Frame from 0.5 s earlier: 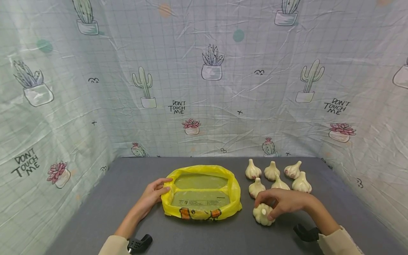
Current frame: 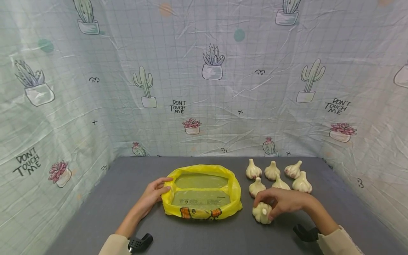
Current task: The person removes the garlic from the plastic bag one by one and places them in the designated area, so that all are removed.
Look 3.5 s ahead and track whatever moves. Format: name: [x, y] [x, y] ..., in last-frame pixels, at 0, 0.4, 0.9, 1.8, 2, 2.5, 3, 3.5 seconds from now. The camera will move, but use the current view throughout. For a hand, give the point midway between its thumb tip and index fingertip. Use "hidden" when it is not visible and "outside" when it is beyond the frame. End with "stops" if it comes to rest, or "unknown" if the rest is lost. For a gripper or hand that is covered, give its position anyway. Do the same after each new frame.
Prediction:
right hand: [261, 214] [261, 214] [262, 212] [263, 207] [264, 207] stops

